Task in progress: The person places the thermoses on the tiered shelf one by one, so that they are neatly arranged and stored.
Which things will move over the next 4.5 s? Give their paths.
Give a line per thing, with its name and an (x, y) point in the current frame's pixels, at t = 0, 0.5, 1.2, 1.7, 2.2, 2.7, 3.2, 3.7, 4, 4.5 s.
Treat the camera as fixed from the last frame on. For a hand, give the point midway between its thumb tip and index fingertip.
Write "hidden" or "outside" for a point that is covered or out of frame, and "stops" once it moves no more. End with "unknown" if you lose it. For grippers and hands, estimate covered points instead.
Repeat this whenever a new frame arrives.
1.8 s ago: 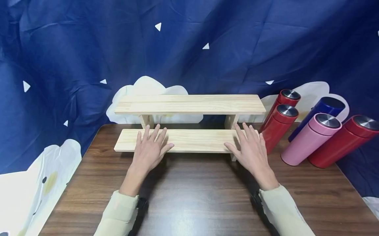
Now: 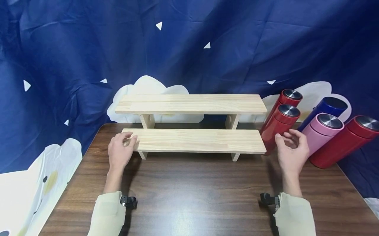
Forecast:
red thermos with steel top: (278, 127) (278, 127) (278, 127) (278, 127) (278, 127) (279, 128) (279, 127) (282, 122) (285, 117) (288, 113)
left hand: (138, 135) (123, 137) (124, 140) stops
right hand: (287, 132) (285, 133) (281, 135) (278, 134) (275, 136) (275, 136) (276, 135) (279, 131) (283, 126) (282, 121)

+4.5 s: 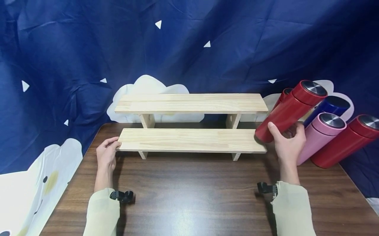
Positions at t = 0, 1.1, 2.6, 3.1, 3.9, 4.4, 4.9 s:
red thermos with steel top: (290, 112) (261, 107) (230, 90) (219, 84) (199, 75) (190, 73) (186, 71)
right hand: (283, 120) (255, 116) (225, 101) (215, 95) (199, 85) (192, 82) (190, 81)

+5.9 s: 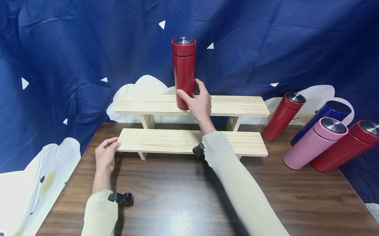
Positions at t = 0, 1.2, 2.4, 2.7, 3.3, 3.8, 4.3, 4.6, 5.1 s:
right hand: (191, 84) (203, 86) (232, 92) (238, 93) (255, 97) (261, 101) (277, 99) (289, 99) (318, 96)

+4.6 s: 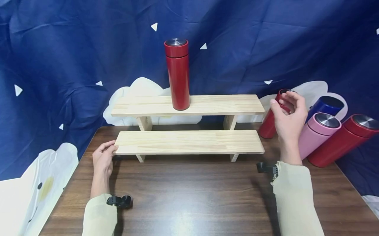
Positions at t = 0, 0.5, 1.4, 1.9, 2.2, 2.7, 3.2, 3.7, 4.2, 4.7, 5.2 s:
pink thermos with steel top: (310, 139) (310, 139) (310, 139) (310, 139) (310, 139) (310, 139) (310, 139) (309, 139) (309, 138) (309, 136) (311, 128)
right hand: (283, 96) (310, 93) (344, 108) (332, 122) (323, 129) (314, 139) (304, 145) (301, 147) (301, 147) (300, 145) (298, 136)

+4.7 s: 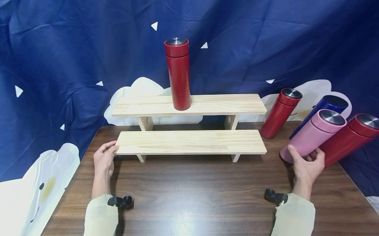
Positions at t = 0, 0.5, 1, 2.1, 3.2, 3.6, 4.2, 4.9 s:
pink thermos with steel top: (313, 136) (314, 128) (310, 123) (285, 114) (270, 103) (263, 97) (255, 85) (239, 76)
right hand: (303, 145) (301, 136) (294, 132) (270, 124) (257, 115) (251, 110) (242, 100) (232, 92)

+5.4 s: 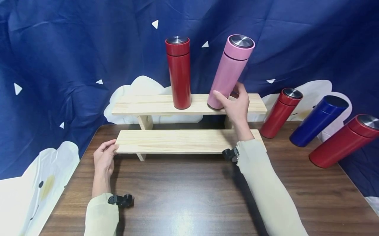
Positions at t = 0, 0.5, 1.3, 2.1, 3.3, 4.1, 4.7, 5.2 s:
pink thermos with steel top: (230, 71) (222, 71) (218, 71) stops
right hand: (226, 87) (221, 85) (219, 84) (220, 84) (236, 88) (269, 96) (288, 110) (289, 123)

